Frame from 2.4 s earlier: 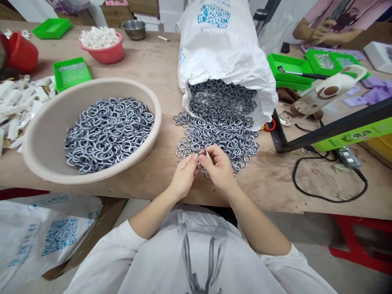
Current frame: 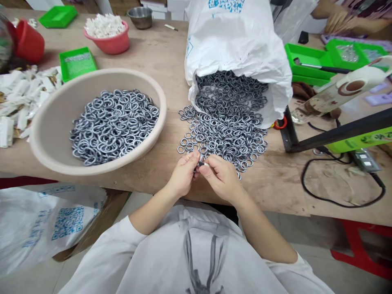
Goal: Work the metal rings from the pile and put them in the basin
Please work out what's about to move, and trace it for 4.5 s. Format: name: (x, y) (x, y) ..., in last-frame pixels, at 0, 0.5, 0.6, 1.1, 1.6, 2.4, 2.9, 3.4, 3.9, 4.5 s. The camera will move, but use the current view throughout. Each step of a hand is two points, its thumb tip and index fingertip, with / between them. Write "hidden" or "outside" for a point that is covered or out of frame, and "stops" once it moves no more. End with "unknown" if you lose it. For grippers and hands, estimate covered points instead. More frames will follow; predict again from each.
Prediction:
small knife with cream handle: (205, 164) (204, 166) (204, 164) (196, 147) (211, 151) (212, 162) (204, 148) (198, 139) (217, 158) (210, 165)
bunch of metal rings: (198, 164) (198, 166) (198, 165) (170, 166) (193, 161) (201, 166) (195, 170) (173, 168) (202, 171) (203, 172)
left hand: (202, 150)/(197, 164) (203, 153)/(198, 166) (205, 157)/(199, 171) (175, 154)/(179, 155) (198, 153)/(198, 161) (208, 157)/(202, 166) (202, 163)/(195, 173) (176, 157)/(179, 158) (209, 155)/(205, 166) (212, 158)/(203, 167)
right hand: (200, 166)/(203, 175) (198, 168)/(206, 177) (205, 159)/(211, 171) (195, 148)/(198, 149) (198, 153)/(206, 160) (207, 161)/(213, 170) (203, 146)/(210, 160) (190, 144)/(193, 144) (205, 154)/(203, 155) (206, 165)/(215, 175)

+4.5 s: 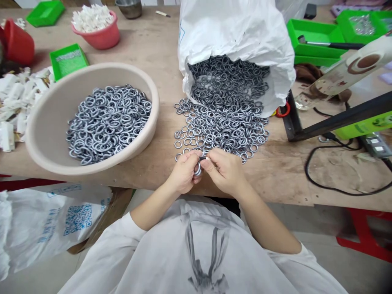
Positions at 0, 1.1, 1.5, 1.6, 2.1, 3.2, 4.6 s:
small knife with cream handle: (206, 158) (205, 145) (219, 154) (217, 153) (210, 162) (227, 150) (209, 157)
bunch of metal rings: (198, 166) (185, 164) (200, 168) (202, 168) (202, 170) hidden hidden
left hand: (207, 151)/(200, 161) (188, 148)/(190, 156) (210, 154)/(207, 162) (212, 155)/(206, 162) (211, 153)/(203, 162) (118, 120)/(101, 101) (204, 154)/(200, 164)
right hand: (201, 159)/(212, 169) (191, 147)/(194, 146) (206, 159)/(206, 155) (208, 155)/(209, 155) (206, 165)/(218, 174) (218, 149)/(218, 157) (198, 157)/(197, 153)

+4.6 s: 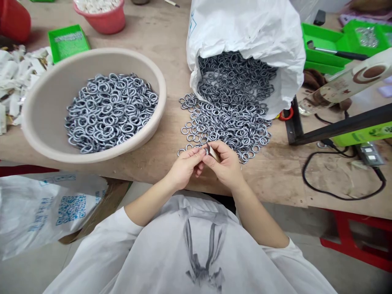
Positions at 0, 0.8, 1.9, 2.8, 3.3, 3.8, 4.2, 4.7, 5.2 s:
small knife with cream handle: (214, 154) (209, 144) (207, 154) (192, 158) (182, 151) (207, 152) (209, 152) (203, 158) (194, 146)
bunch of metal rings: (205, 151) (194, 163) (197, 154) (184, 156) (159, 164) (195, 156) (199, 160) (198, 156) (177, 158)
left hand: (210, 150)/(204, 160) (197, 160)/(195, 168) (200, 148)/(195, 160) (189, 154)/(184, 166) (162, 159)/(167, 160) (202, 154)/(201, 160) (206, 154)/(198, 166) (202, 146)/(195, 163) (182, 146)/(181, 161)
right hand: (204, 153)/(202, 149) (206, 143)/(210, 152) (200, 154)/(204, 161) (189, 156)/(202, 167) (178, 155)/(180, 152) (193, 154)/(191, 153) (199, 153)/(198, 152) (198, 160)/(206, 169) (190, 149)/(200, 159)

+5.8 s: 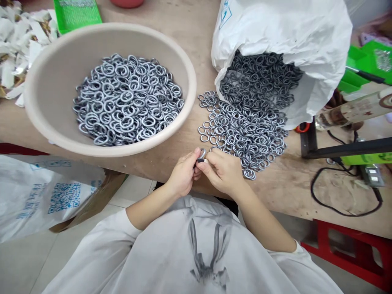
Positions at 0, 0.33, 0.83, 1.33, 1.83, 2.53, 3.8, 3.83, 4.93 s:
small knife with cream handle: (203, 161) (215, 147) (206, 138) (224, 153) (224, 162) (215, 136) (220, 159) (220, 159) (237, 150)
bunch of metal rings: (201, 157) (203, 161) (184, 162) (213, 158) (218, 163) (190, 164) (216, 164) (217, 168) (217, 163)
left hand: (203, 148)/(197, 164) (206, 152)/(198, 167) (191, 150)/(195, 151) (220, 151)/(212, 161) (228, 152)/(215, 162) (201, 154)/(202, 153) (229, 164)/(214, 171) (229, 166)/(214, 174) (225, 153)/(216, 164)
right hand: (199, 162)/(207, 169) (213, 148)/(219, 162) (203, 139)/(205, 141) (217, 150)/(213, 150) (221, 165)/(226, 175) (214, 139)/(215, 141) (221, 156)/(221, 168) (221, 150)/(221, 163) (228, 155)/(222, 156)

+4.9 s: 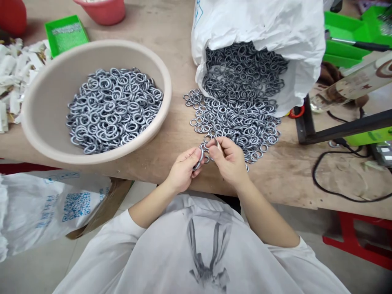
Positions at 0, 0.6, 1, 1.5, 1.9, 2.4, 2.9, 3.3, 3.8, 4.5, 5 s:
small knife with cream handle: (217, 145) (207, 149) (202, 151) (197, 159) (193, 158) (207, 149) (209, 158) (200, 149) (191, 141) (221, 147) (209, 162)
bunch of metal rings: (199, 159) (208, 174) (172, 166) (167, 165) (163, 164) (192, 156) (198, 163) (205, 175) (169, 170) (203, 162) (200, 164)
left hand: (203, 148)/(201, 161) (211, 162)/(204, 175) (177, 157)/(179, 157) (174, 153)/(173, 154) (171, 150)/(172, 152) (197, 154)/(194, 161) (204, 149)/(200, 161) (209, 163)/(202, 177) (176, 157)/(177, 164) (206, 154)/(203, 164) (204, 153)/(199, 164)
right hand: (207, 150)/(206, 152) (212, 145)/(218, 159) (196, 155)/(201, 151) (198, 159)/(191, 154) (197, 155)/(189, 152) (199, 150)/(197, 148) (204, 159)/(208, 165) (208, 144)/(210, 154) (185, 146)/(188, 148) (207, 149)/(204, 156) (201, 164)/(217, 173)

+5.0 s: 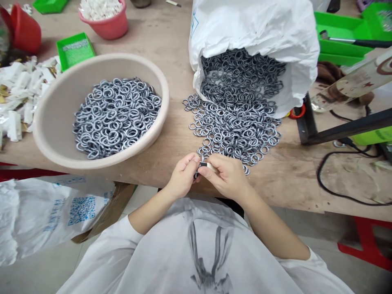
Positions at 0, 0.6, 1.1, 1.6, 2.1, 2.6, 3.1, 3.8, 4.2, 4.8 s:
small knife with cream handle: (206, 165) (208, 151) (218, 151) (209, 158) (209, 148) (209, 142) (214, 147) (220, 144) (205, 159) (207, 156)
bunch of metal rings: hidden hidden (203, 149) (199, 155) (200, 170) (180, 159) (204, 148) (202, 157) (201, 156) (176, 157)
left hand: (201, 156)/(197, 167) (126, 118)/(125, 107) (201, 153)/(201, 156) (201, 148)/(197, 163) (199, 162)/(198, 178) (184, 154)/(186, 154) (204, 149)/(208, 147) (203, 149)/(201, 163) (202, 152)/(201, 165) (181, 153)/(184, 151)
right hand: (198, 168)/(215, 176) (204, 155)/(207, 150) (204, 147)/(204, 154) (203, 158)/(206, 164) (206, 145)/(208, 155) (206, 142)/(205, 148) (204, 143)/(204, 155) (210, 146)/(206, 155) (201, 157)/(210, 168) (207, 157)/(203, 155)

